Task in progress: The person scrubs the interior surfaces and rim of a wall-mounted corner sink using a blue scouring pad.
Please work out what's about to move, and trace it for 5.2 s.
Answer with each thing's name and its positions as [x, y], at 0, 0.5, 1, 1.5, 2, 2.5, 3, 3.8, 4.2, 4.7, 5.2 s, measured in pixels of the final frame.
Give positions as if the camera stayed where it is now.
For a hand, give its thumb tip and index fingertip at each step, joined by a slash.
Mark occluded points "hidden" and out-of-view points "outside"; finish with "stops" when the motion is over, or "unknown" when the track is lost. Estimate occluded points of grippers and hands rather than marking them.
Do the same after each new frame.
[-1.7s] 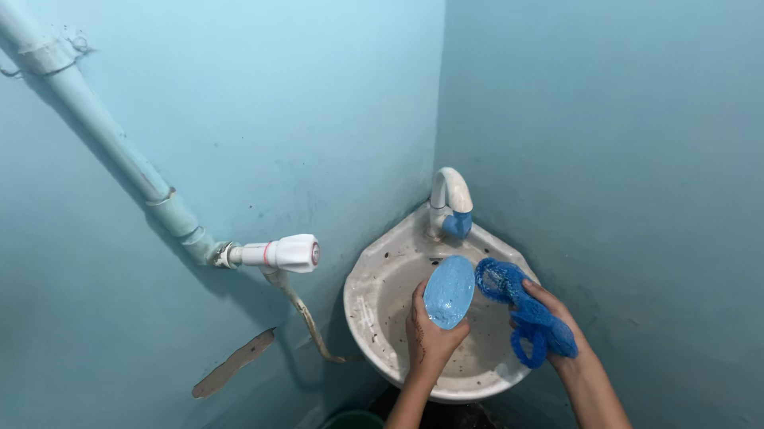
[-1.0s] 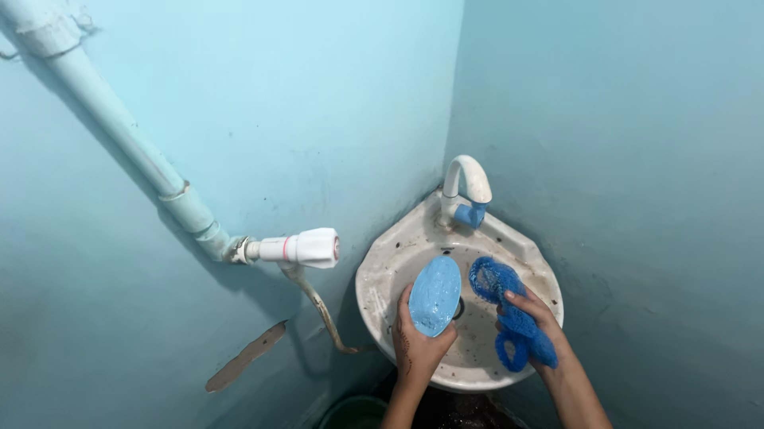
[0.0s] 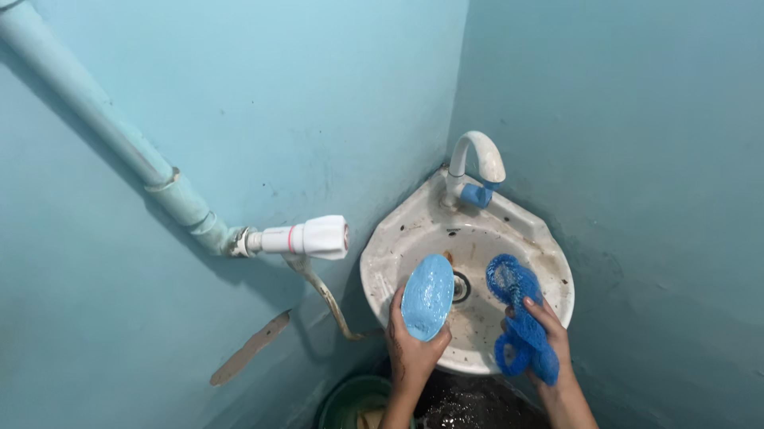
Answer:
light blue oval soap dish: [427, 297] [421, 297] [423, 299] [437, 296] [458, 303] [479, 320] [510, 343] [568, 391] [576, 404] [556, 404] [540, 408]
blue mesh scouring pad: [522, 317] [486, 313] [477, 324] [481, 329] [500, 335] [521, 353] [552, 376] [614, 414] outside outside outside
left hand: [445, 326]/[402, 285] [437, 325]/[397, 282] [437, 329]/[400, 282] [452, 325]/[412, 281] [476, 331]/[428, 283] [498, 352]/[448, 297] [529, 379]/[475, 318] outside/[529, 362] outside/[536, 372] outside/[517, 370] outside/[504, 372]
right hand: [526, 299]/[517, 287] [492, 295]/[495, 282] [485, 306]/[483, 290] [490, 307]/[486, 286] [512, 316]/[511, 296] [533, 331]/[530, 304] [566, 355]/[563, 324] [636, 398]/[626, 360] [640, 421]/[633, 380] [621, 424]/[606, 387] outside/[597, 399]

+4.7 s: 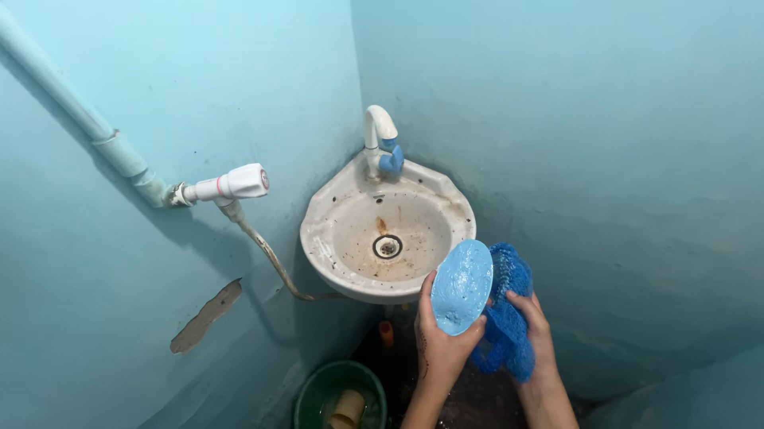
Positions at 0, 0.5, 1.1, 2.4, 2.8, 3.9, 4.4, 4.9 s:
light blue oval soap dish: [462, 287] [452, 294] [431, 309] [452, 325] [465, 323] [489, 320] [492, 321] [492, 328]
blue mesh scouring pad: [506, 312] [497, 320] [473, 340] [498, 354] [508, 348] [529, 345] [530, 347] [529, 352]
left hand: [483, 320]/[431, 270] [470, 326]/[423, 275] [445, 342]/[407, 289] [472, 360]/[426, 302] [483, 357]/[436, 304] [502, 356]/[464, 300] [504, 356]/[469, 300] [504, 363]/[470, 309]
right hand: [512, 291]/[504, 273] [501, 302]/[498, 283] [475, 322]/[478, 303] [499, 334]/[496, 313] [511, 331]/[507, 311] [529, 329]/[526, 304] [529, 331]/[528, 308] [525, 334]/[523, 314]

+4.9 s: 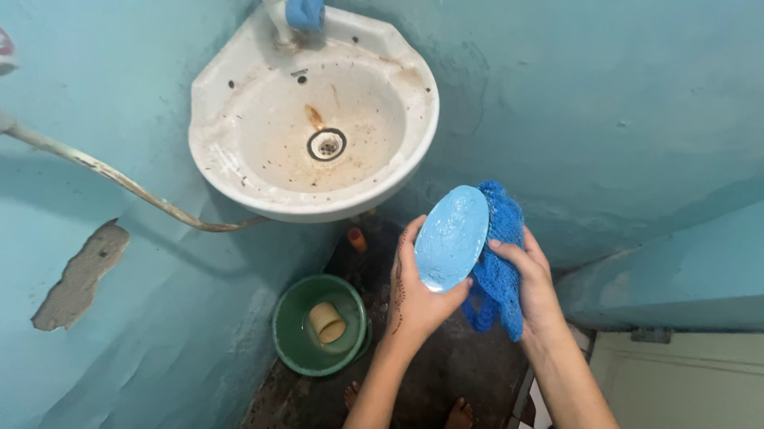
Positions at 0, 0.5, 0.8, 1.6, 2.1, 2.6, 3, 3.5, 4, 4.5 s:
light blue oval soap dish: [451, 238] [445, 246] [444, 247] [447, 246] [449, 248] [447, 259] [449, 269] [452, 273] [452, 281] [443, 282]
blue mesh scouring pad: [499, 261] [489, 264] [487, 265] [481, 265] [484, 265] [483, 277] [483, 286] [484, 289] [482, 298] [471, 298]
left hand: [469, 279]/[421, 218] [462, 284]/[419, 226] [462, 282]/[420, 228] [461, 276]/[428, 229] [464, 279]/[430, 234] [461, 287]/[430, 246] [462, 298]/[434, 256] [465, 300]/[438, 260] [463, 306]/[434, 264] [452, 302]/[430, 267]
right hand: [494, 241]/[491, 214] [487, 249]/[486, 224] [484, 251]/[481, 227] [480, 250]/[480, 231] [481, 253]/[479, 235] [483, 265]/[478, 247] [483, 276]/[481, 255] [482, 281]/[481, 261] [480, 288]/[482, 269] [468, 289]/[468, 272]

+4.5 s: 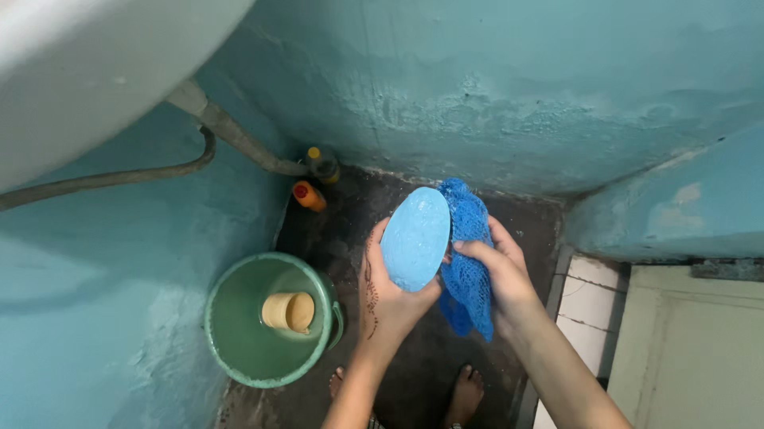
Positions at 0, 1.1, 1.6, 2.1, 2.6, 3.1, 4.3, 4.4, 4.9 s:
light blue oval soap dish: [415, 238] [415, 252] [412, 250] [406, 252] [395, 257] [397, 254] [404, 241] stops
left hand: [436, 271]/[390, 217] [429, 286]/[390, 235] [427, 281]/[389, 234] [423, 277]/[381, 239] [413, 285]/[373, 244] [416, 279]/[377, 241] [422, 267]/[386, 231] stops
right hand: [460, 244]/[458, 217] [466, 258]/[464, 231] [462, 258]/[464, 233] [459, 263]/[464, 229] [458, 264]/[462, 228] [452, 261]/[460, 227] [461, 245]/[469, 224] stops

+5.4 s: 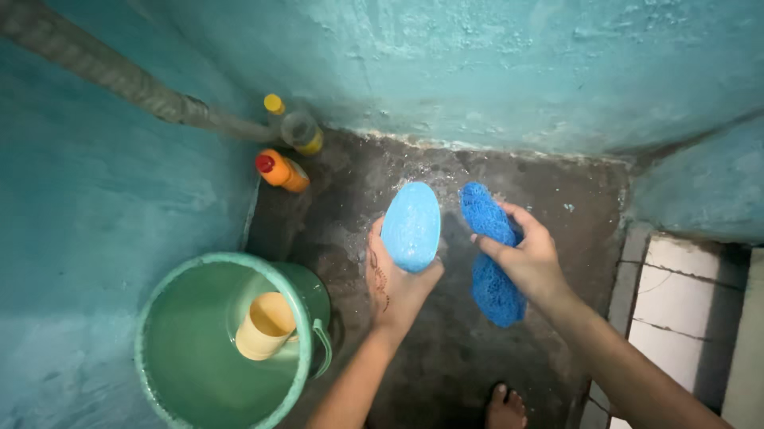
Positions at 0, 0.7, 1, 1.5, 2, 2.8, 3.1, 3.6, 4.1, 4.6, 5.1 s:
light blue oval soap dish: [412, 226] [413, 220] [408, 219] [398, 224] [398, 227] [404, 218] [408, 211] [406, 212] [407, 211] [409, 212] [413, 213]
blue mesh scouring pad: [494, 253] [503, 255] [497, 255] [486, 260] [481, 258] [478, 245] [481, 246] [483, 240] [479, 236] stops
left hand: [437, 259]/[394, 216] [441, 250]/[392, 210] [436, 249]/[385, 213] [426, 253]/[378, 219] [424, 255]/[379, 222] [429, 241]/[382, 209] [433, 241]/[387, 206] [431, 239]/[383, 209] [431, 239]/[387, 210] [431, 237]/[392, 207] [434, 238]/[396, 208]
right hand: [477, 238]/[490, 208] [487, 242]/[496, 213] [483, 244]/[492, 217] [470, 245]/[478, 218] [468, 247]/[473, 222] [469, 236]/[485, 207] [474, 241]/[489, 203] [479, 233]/[482, 214] [476, 231]/[481, 208] [476, 228]/[487, 206] [479, 228]/[489, 207]

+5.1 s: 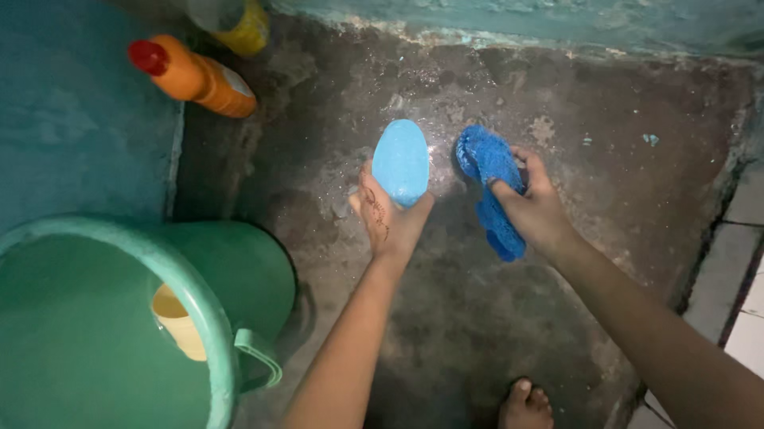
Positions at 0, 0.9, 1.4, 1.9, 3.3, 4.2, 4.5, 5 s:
blue mesh scouring pad: [493, 191] [496, 183] [492, 184] [489, 189] [513, 213] [519, 228] [523, 236] [537, 240]
left hand: [429, 199]/[376, 157] [428, 187]/[373, 152] [417, 190]/[371, 154] [424, 180]/[371, 141] [392, 194]/[373, 153] [390, 205]/[368, 155] [385, 208]/[367, 161] [391, 221]/[370, 166]
right hand: [494, 182]/[511, 149] [496, 175]/[510, 143] [492, 176]/[506, 143] [491, 182]/[504, 151] [513, 204]/[528, 147] [518, 215]/[530, 151] [520, 226]/[533, 161] [534, 227]/[547, 164]

